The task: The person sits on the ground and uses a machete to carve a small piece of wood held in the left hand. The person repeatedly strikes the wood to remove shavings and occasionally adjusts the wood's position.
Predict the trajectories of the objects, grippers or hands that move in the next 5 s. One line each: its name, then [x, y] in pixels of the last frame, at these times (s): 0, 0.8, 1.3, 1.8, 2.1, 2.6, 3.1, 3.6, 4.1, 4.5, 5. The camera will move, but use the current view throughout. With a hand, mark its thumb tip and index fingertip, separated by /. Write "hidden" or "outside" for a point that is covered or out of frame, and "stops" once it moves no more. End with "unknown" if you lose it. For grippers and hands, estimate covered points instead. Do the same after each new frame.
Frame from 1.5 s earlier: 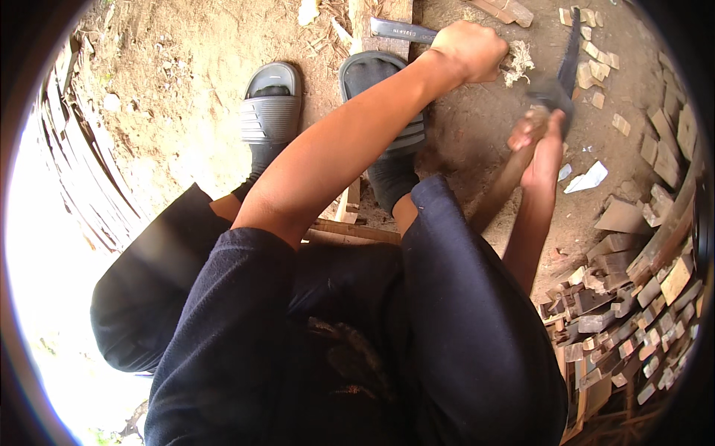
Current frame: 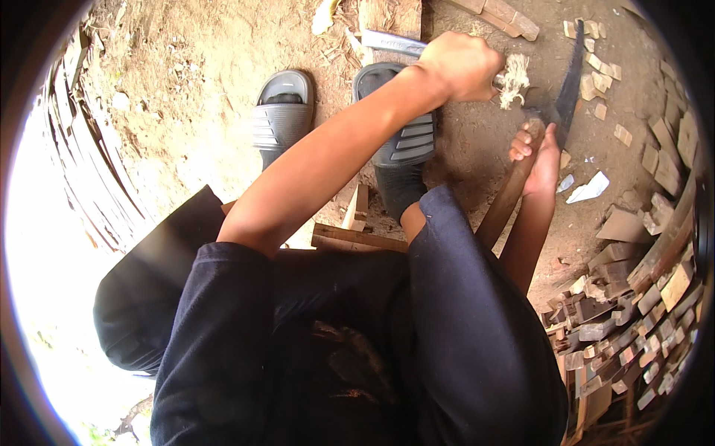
chisel with frayed wooden handle: [449, 60] [371, 2] outside outside outside [400, 1] outside outside outside outside [378, 23]
dark-headed mallet with wooden handle: [522, 165] [487, 160] [486, 163] [484, 152] [482, 151] [483, 151] [481, 149] [482, 153] stops
left hand: [486, 79]/[475, 70] [409, 31]/[374, 19] outside/[387, 6] outside [464, 19]/outside [439, 31]/outside [432, 26]/outside [418, 6]/outside outside [442, 31]/outside [415, 51]/[378, 13]
right hand: [552, 126]/[527, 127] [506, 137]/[482, 145] [503, 136]/[480, 147] stops

